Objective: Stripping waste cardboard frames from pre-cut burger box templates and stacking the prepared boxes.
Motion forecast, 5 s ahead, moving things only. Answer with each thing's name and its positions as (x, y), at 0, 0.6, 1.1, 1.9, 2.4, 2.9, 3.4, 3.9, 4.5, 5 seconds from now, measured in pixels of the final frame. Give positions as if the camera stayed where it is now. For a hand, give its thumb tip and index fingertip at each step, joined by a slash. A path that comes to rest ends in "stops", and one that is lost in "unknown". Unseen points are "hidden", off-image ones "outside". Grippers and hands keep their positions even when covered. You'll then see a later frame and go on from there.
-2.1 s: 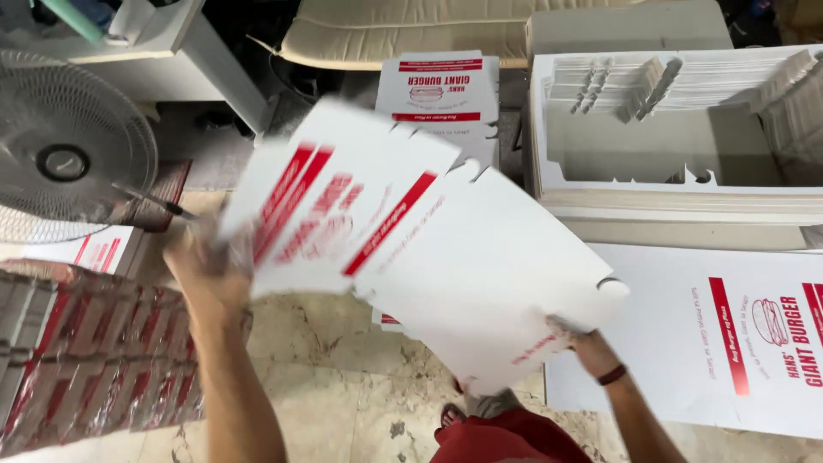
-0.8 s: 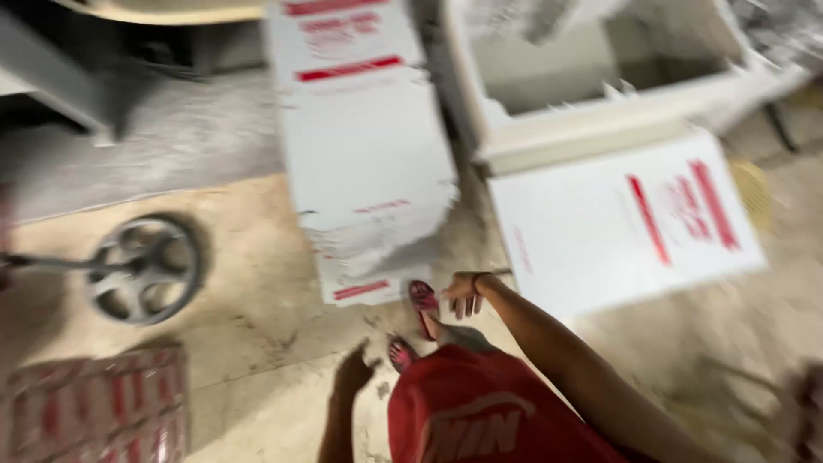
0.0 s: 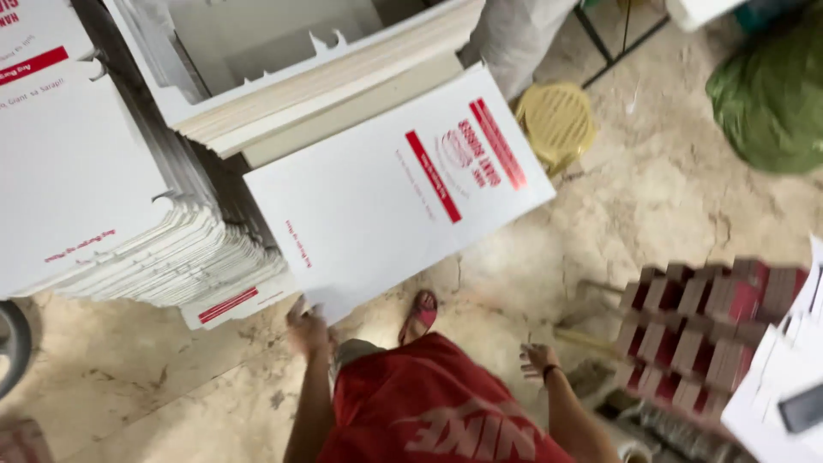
printed burger box sheets: (399, 193) (404, 183) (407, 166) (414, 169) (434, 173) (412, 194) (416, 182) (420, 162) (416, 172) (407, 179)
left hand: (318, 303)/(303, 295) (315, 280)/(302, 281) (312, 280)/(298, 277) (405, 242)/(406, 239) (383, 265)/(386, 261) (333, 314)/(287, 335) (440, 206)/(396, 191) (497, 189)/(470, 145) (446, 126)/(436, 97) (468, 169)/(477, 132)
right hand: (515, 341)/(522, 344) (554, 181)/(559, 182) (556, 182)/(553, 180) (554, 193)/(535, 217) (555, 161)/(548, 158) (542, 201)/(539, 211) (546, 196)/(535, 196) (537, 179)/(540, 203) (529, 144)/(531, 168) (508, 130)/(512, 145)

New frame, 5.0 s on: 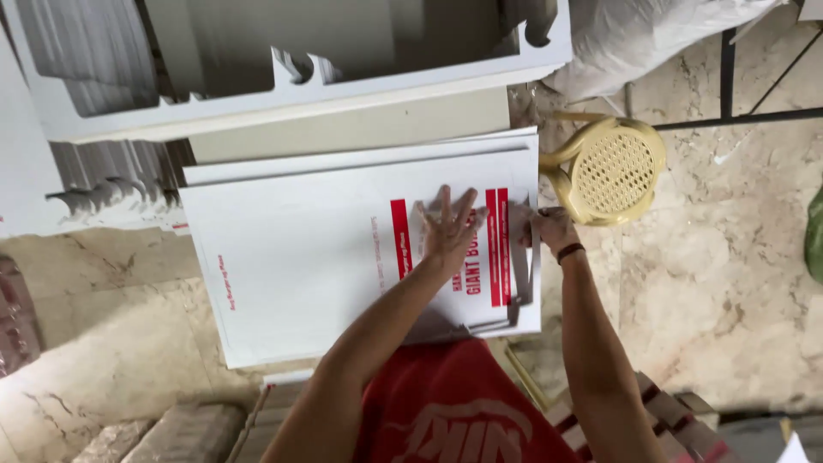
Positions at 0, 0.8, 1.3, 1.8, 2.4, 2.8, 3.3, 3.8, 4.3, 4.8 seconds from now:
printed burger box sheets: (366, 255) (368, 253) (381, 257) (372, 249) (375, 242) (379, 240) (381, 242) stops
left hand: (451, 248)/(481, 208) (442, 243)/(471, 205) (447, 246)/(471, 203) (347, 195)/(336, 166) (378, 332)/(425, 325) (404, 315)/(429, 310) (378, 303)/(428, 296) (401, 313)/(438, 285) (398, 311)/(434, 286) (384, 303)/(419, 293)
right hand: (525, 205)/(521, 224) (491, 166)/(511, 161) (503, 169)/(514, 143) (465, 329)/(459, 328) (420, 327)/(424, 319) (418, 316)/(416, 317) (417, 311)/(421, 310) (416, 318)/(409, 336) (413, 320)/(408, 339) (400, 335)/(398, 336)

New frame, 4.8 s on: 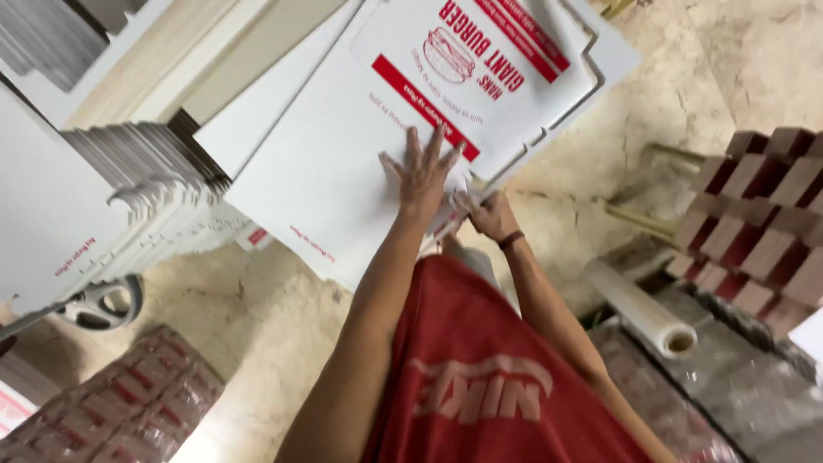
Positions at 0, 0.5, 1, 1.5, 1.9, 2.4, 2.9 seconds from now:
printed burger box sheets: (405, 129) (409, 154) (394, 139) (382, 144) (388, 147) stops
left hand: (436, 189)/(463, 161) (368, 280)/(371, 228) (345, 286)/(356, 232) (331, 279)/(353, 231) (330, 274)/(353, 227) (346, 249)/(361, 221) (324, 264)/(340, 196)
right hand: (464, 209)/(464, 214) (445, 242)/(443, 244) (376, 290)/(384, 300) (363, 293)/(368, 306) (361, 291)/(371, 307) (361, 298)/(362, 304) (346, 298)/(345, 294)

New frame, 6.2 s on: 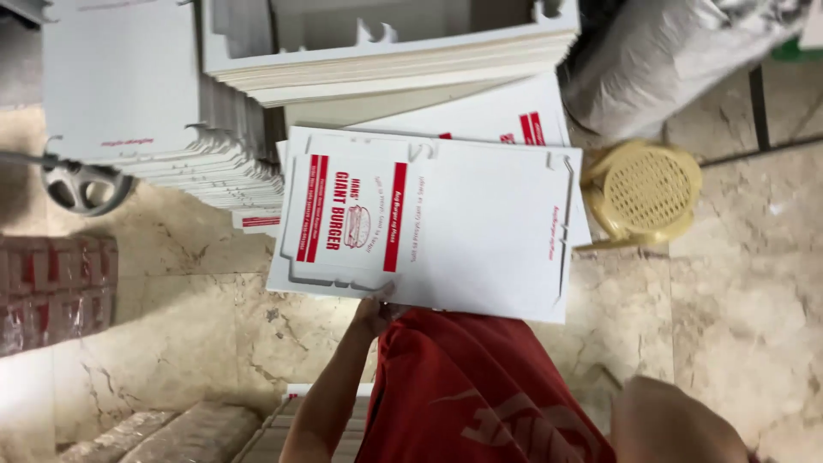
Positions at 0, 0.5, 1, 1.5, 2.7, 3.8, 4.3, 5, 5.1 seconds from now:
printed burger box sheets: (427, 221) (417, 213) (408, 221) (409, 204) (397, 195) (407, 191) (415, 191) (420, 202) (417, 204)
left hand: (394, 284)/(393, 284) (383, 271)/(389, 276) (366, 256)/(366, 254) (382, 267)/(386, 271) (512, 248)/(534, 216) (417, 258)/(430, 217) (395, 258)/(420, 216) (375, 237)/(374, 209) (331, 220)/(306, 198)

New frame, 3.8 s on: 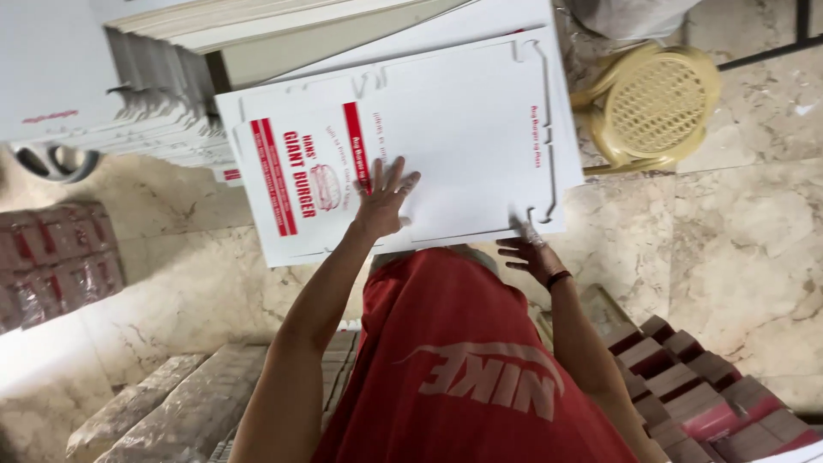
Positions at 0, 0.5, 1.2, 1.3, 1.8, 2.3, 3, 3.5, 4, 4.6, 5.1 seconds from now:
printed burger box sheets: (392, 148) (402, 145) (409, 158) (406, 162) (403, 165) (399, 166) (420, 150) stops
white cardboard waste frames: hidden hidden hidden hidden (398, 164) (394, 174) (371, 168) (346, 201) (322, 44) outside outside
left hand: (410, 222)/(419, 177) (388, 223)/(408, 176) (364, 206)/(358, 175) (314, 194)/(283, 174) (275, 218)/(273, 220) (262, 225)/(255, 223) (161, 189)/(163, 203) (65, 238)/(64, 239) outside outside outside
right hand: (520, 223)/(506, 230) (400, 226)/(411, 232) (410, 238)/(406, 243) (433, 249)/(429, 254) (561, 207)/(576, 201) (552, 209)/(569, 202) (596, 144)/(600, 129) (662, 168)/(672, 136) outside outside outside

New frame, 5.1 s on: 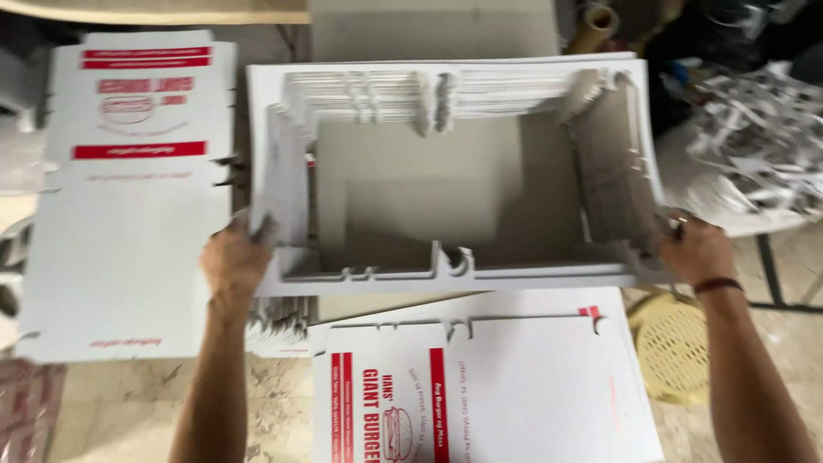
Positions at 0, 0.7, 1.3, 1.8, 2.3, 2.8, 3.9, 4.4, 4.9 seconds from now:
white cardboard waste frames: (453, 177) (474, 157) (501, 84) (457, 141) (459, 168) (464, 140) (491, 172) (494, 215) (472, 160)
left hand: (270, 218)/(255, 222) (212, 150)/(192, 136) (106, 15)/outside (235, 188)/(214, 185) (267, 204)/(245, 204) (230, 143)/(220, 135) (118, 128)/(72, 99) (89, 102)/(58, 70) (202, 190)/(183, 178)
right hand: (654, 226)/(662, 214) (739, 158)/(743, 165) outside (687, 170)/(700, 182) (652, 202)/(670, 196) (708, 145)/(719, 150) (805, 88)/(822, 109) unknown

